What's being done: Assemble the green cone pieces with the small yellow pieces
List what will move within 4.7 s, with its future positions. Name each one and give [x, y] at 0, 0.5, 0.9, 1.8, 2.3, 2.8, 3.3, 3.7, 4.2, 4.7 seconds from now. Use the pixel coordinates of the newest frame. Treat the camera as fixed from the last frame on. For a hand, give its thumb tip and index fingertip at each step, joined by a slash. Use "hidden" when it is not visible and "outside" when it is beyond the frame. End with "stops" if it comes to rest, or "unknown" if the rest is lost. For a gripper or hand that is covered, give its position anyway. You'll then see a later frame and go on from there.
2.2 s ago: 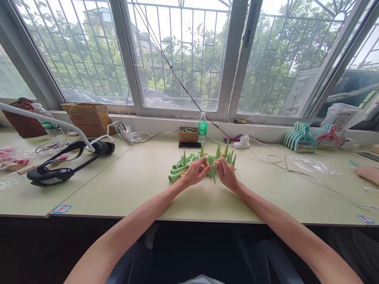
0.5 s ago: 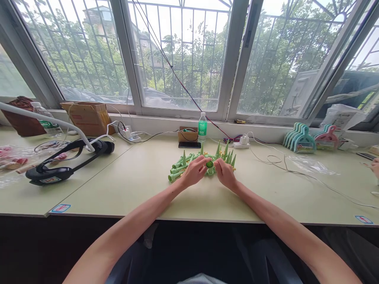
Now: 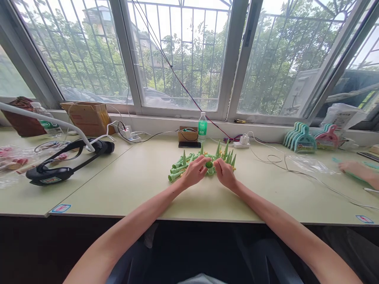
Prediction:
left hand: [206, 167]/[211, 162] [206, 172]/[207, 162] [205, 160]/[203, 169] [210, 165]/[204, 173] [211, 169]/[209, 170] [212, 169]/[214, 163] [210, 168]/[216, 162] [208, 167]/[215, 161] [207, 159]/[205, 164] [211, 162]/[206, 169]

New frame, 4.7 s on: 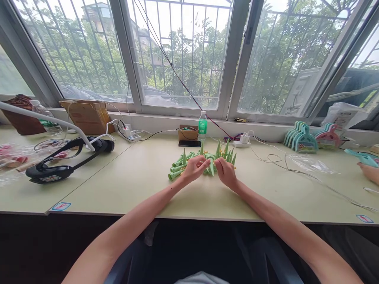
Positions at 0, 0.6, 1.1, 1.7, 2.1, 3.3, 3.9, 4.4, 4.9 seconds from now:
left hand: [211, 161]/[206, 168] [212, 164]/[210, 164] [211, 167]/[214, 156] [209, 165]/[212, 157] [206, 164]/[211, 161] [209, 160]/[203, 173] [212, 164]/[204, 171] [212, 169]/[209, 169] [210, 168]/[213, 163]

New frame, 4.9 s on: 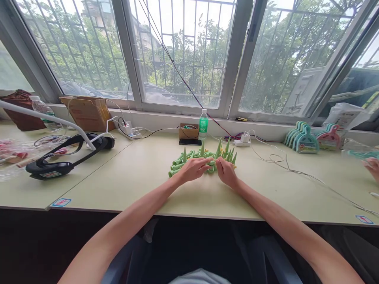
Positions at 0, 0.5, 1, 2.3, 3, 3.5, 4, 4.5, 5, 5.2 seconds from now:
left hand: [210, 167]/[213, 162] [209, 164]/[214, 159] [209, 164]/[212, 155] [212, 163]/[203, 170] [212, 168]/[207, 167] [212, 167]/[210, 165] [209, 165]/[210, 163] [209, 164]/[210, 162] [206, 166]/[211, 159] [208, 159]/[207, 159]

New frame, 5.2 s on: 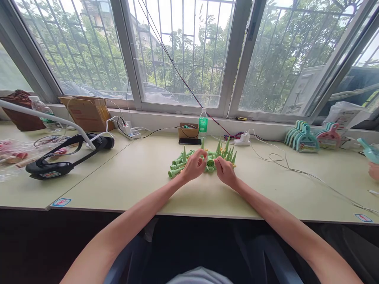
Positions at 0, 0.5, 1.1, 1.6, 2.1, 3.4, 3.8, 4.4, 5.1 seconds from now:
left hand: [207, 159]/[207, 159] [209, 156]/[202, 171] [211, 159]/[204, 170] [212, 163]/[204, 169] [212, 167]/[208, 167] [206, 158]/[202, 167] [211, 161]/[201, 171] [214, 166]/[207, 167] [213, 168]/[211, 161]

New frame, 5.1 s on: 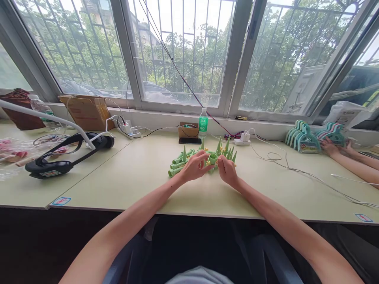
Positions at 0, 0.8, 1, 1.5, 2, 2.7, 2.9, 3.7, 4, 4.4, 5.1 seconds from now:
left hand: [213, 167]/[211, 161] [206, 163]/[210, 162] [205, 163]/[209, 165] [203, 162]/[206, 163] [208, 157]/[201, 166] [213, 164]/[204, 169] [214, 166]/[207, 168] [209, 164]/[215, 161] [209, 163]/[214, 158] [209, 162]/[208, 155] [214, 161]/[205, 166]

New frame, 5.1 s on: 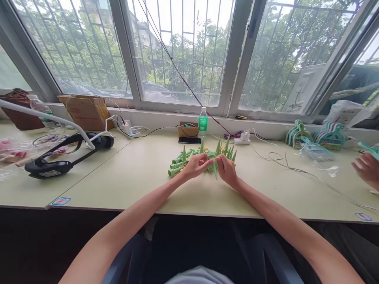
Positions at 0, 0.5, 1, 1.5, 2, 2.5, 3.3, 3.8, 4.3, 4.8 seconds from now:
green plastic cone: [214, 166] [212, 163] [213, 160] [212, 160] [212, 164] [211, 163] [211, 157] [213, 157] [215, 163] [214, 161]
left hand: [214, 161]/[205, 165] [213, 166]/[211, 159] [213, 167]/[213, 157] [211, 164]/[213, 157] [205, 162]/[212, 161] [206, 155]/[204, 158] [214, 164]/[206, 166] [213, 167]/[213, 161] [211, 164]/[215, 159] [207, 157]/[206, 161]

